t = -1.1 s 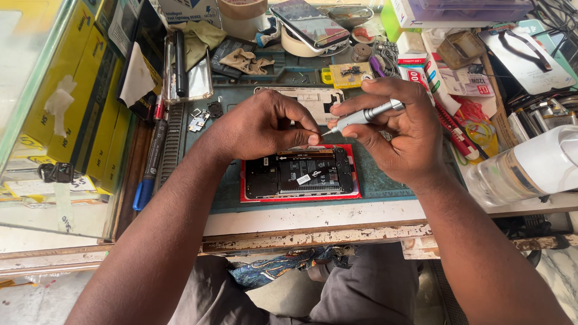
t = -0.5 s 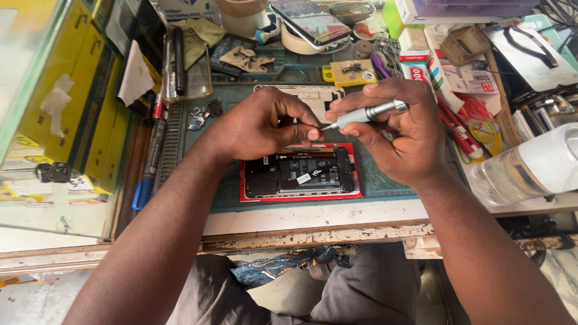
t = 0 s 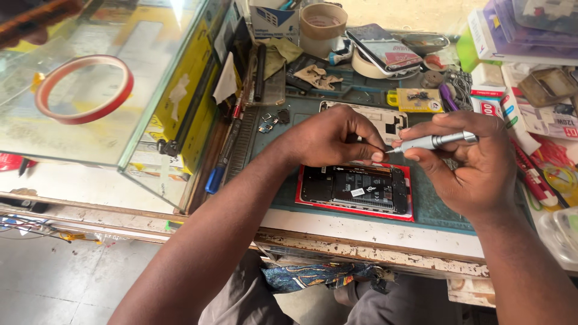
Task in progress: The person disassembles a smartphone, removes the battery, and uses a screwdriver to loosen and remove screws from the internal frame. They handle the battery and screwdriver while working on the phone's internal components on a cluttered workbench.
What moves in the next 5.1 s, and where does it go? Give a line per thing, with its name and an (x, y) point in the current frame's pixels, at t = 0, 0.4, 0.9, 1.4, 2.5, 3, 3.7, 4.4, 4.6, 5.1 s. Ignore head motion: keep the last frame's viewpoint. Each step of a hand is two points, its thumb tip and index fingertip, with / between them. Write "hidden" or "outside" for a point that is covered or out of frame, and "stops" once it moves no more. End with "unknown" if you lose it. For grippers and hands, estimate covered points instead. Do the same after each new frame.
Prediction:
silver precision screwdriver: (433, 142) (440, 140) (466, 126) (459, 126) (459, 129) (432, 138) (427, 153) (409, 175) (409, 183) (409, 188)
black smartphone in orange-brown case: (32, 18) (32, 18) (32, 18) (4, 23) hidden hidden hidden hidden hidden hidden
left hand: (380, 159)/(386, 157) (384, 162)/(388, 153) (320, 123)/(307, 99) outside (68, 125)/(32, 98) (349, 229)/(355, 177) (344, 211)/(336, 145) (343, 210)/(332, 147) stops
right hand: (414, 151)/(442, 119) (425, 146)/(458, 115) (445, 130)/(483, 98) (440, 132)/(475, 102) (432, 136)/(470, 97) (410, 152)/(425, 108) (407, 167)/(415, 125) (392, 191)/(390, 152) (394, 203)/(393, 166) (400, 206)/(396, 169)

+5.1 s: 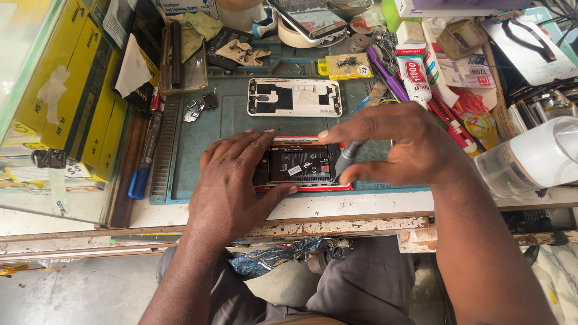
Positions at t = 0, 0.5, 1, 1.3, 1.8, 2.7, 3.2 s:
right hand: (341, 176)/(330, 139) (335, 179)/(318, 140) (340, 181)/(326, 146) (343, 182)/(324, 140) (345, 174)/(330, 138) (343, 179)/(329, 157) (341, 179)/(328, 148)

